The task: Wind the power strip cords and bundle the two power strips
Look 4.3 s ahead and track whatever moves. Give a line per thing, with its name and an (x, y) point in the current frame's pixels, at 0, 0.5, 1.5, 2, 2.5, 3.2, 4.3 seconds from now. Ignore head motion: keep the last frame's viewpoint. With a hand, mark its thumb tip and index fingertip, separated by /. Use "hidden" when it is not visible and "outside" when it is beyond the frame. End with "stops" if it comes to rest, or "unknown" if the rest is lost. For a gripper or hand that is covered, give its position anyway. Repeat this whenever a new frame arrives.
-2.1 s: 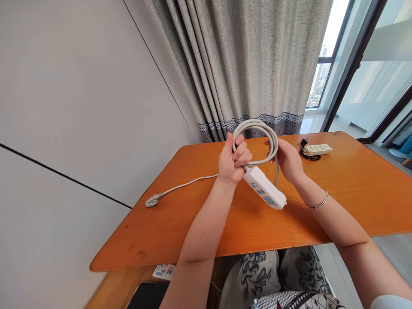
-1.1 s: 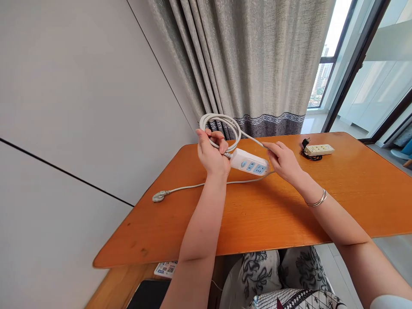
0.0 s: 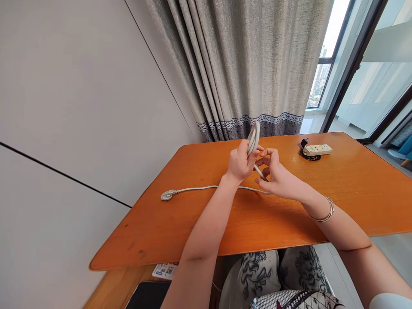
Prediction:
white power strip with blue sockets and grey cord: (248, 169) (239, 171) (258, 199) (261, 198) (257, 169) (249, 160) (254, 163)
left hand: (258, 149)/(256, 149) (243, 132)/(239, 142) (268, 151)/(270, 163) (266, 144)/(268, 157) (209, 127)/(219, 134) (198, 123)/(215, 133) (247, 143)/(246, 147)
right hand: (256, 179)/(258, 159) (263, 167)/(257, 168) (279, 142)/(272, 149) (281, 137)/(275, 146) (266, 151)/(264, 147) (276, 146)/(269, 138) (262, 165)/(256, 166)

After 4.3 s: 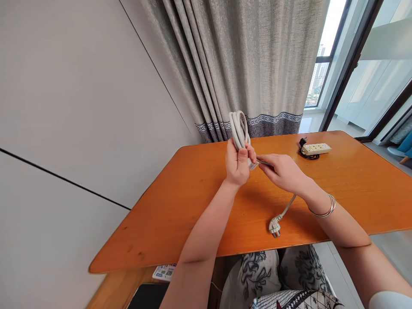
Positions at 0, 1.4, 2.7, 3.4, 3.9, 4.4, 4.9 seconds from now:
white power strip with blue sockets and grey cord: (251, 163) (250, 191) (260, 186) (251, 179) (258, 171) (284, 144) (288, 140)
left hand: (243, 144)/(243, 147) (269, 154)/(269, 168) (222, 127)/(237, 141) (246, 131)/(251, 140) (254, 158)/(254, 159) (251, 136)/(248, 141) (258, 146)/(246, 144)
right hand: (260, 165)/(254, 166) (273, 155)/(272, 142) (264, 150)/(262, 153) (272, 142)/(271, 147) (277, 138)/(277, 143) unknown

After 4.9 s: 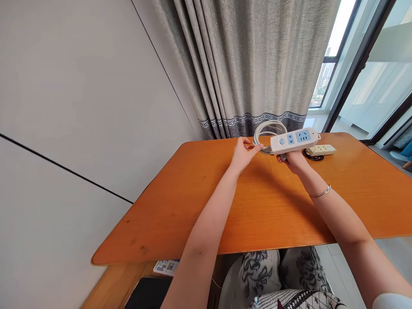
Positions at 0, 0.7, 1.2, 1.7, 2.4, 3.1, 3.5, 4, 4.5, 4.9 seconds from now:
white power strip with blue sockets and grey cord: (294, 140) (282, 143) (274, 136) (272, 141) (275, 140) (338, 168) stops
left hand: (264, 145)/(251, 143) (273, 159)/(278, 146) (271, 153)/(270, 139) unknown
right hand: (276, 144)/(275, 145) (267, 151)/(268, 153) (273, 143)/(272, 152) (268, 153)/(269, 155) (275, 147)/(274, 142) (341, 172)/(336, 171) (342, 171)/(340, 170) (342, 167)/(339, 162) unknown

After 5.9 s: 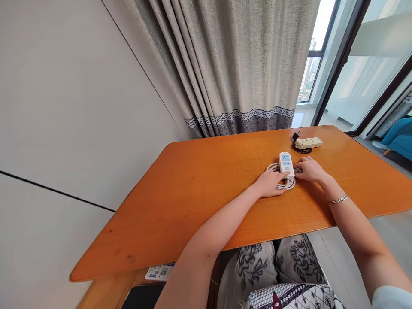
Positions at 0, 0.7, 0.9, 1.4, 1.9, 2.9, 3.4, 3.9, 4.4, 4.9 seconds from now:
white power strip with blue sockets and grey cord: (286, 165) (285, 164) (284, 164) (282, 160) (283, 160) (279, 162) (279, 162) (289, 160) (336, 161) (337, 163)
left hand: (285, 190)/(288, 173) (284, 191)/(287, 171) (283, 189)/(285, 170) (282, 185)/(282, 167) (282, 184)/(282, 168) (264, 169)/(267, 164) (262, 166)/(266, 164) (264, 165)/(265, 162) (267, 168)/(268, 164) (266, 167)/(266, 161)
right hand: (294, 173)/(293, 170) (295, 170)/(299, 174) (292, 169)/(295, 173) (287, 170)/(289, 170) (287, 173)/(291, 168) (283, 171)/(281, 163) (277, 177)/(275, 169) (277, 179)/(275, 176) (321, 177)/(318, 171) (279, 185)/(277, 175)

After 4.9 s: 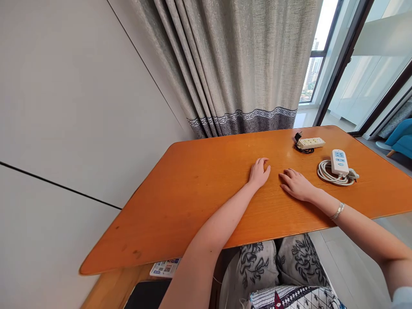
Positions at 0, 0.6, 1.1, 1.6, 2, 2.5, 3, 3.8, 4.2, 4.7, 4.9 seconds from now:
white power strip with blue sockets and grey cord: (340, 162) (340, 162) (340, 162) (340, 162) (340, 162) (340, 162) (340, 162) (308, 162) (264, 169) (282, 156) (299, 150)
left hand: (268, 166)/(269, 161) (263, 165)/(269, 167) (257, 170)/(258, 163) (243, 172)/(242, 166) (243, 172)/(241, 166) (243, 172)/(241, 166) (241, 171)/(241, 166) (261, 180)/(261, 172) (261, 181)/(260, 176) (245, 178)/(248, 176) (234, 173)/(236, 171)
right hand: (282, 184)/(279, 174) (264, 174)/(266, 168) (263, 176)/(267, 169) (264, 176)/(267, 167) (265, 176)/(266, 167) (266, 177)/(267, 167) (281, 167)/(279, 159) (303, 173)/(309, 167) (264, 182)/(263, 168) (277, 169)/(282, 155) (289, 159)/(295, 152)

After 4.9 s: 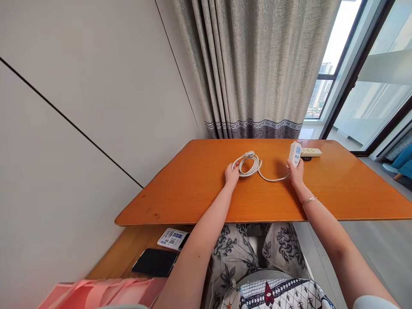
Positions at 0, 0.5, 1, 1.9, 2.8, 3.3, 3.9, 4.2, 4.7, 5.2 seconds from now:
white power strip with blue sockets and grey cord: (295, 154) (326, 159) (342, 173) (343, 174) (349, 172) (350, 170) (342, 168) stops
cream power strip with black cord: (310, 152) (310, 152) (310, 152) (310, 152) (310, 152) (310, 152) (310, 152) (309, 152) (302, 146) (279, 141)
left hand: (238, 168)/(240, 166) (213, 165)/(213, 162) (211, 162)/(208, 159) (199, 163)/(205, 161) (204, 165)/(189, 160) (219, 165)/(212, 155) (232, 168)/(232, 160) (234, 168)/(235, 162) (237, 168)/(239, 164) (259, 169)/(262, 166)
right hand: (286, 161)/(292, 157) (320, 158)/(319, 161) (336, 164)/(332, 165) (331, 162)/(331, 165) (335, 167)/(346, 172) (338, 169)/(354, 169) (313, 158)/(316, 152) (303, 154)/(303, 144) (296, 147)/(301, 139) (273, 146)/(282, 133)

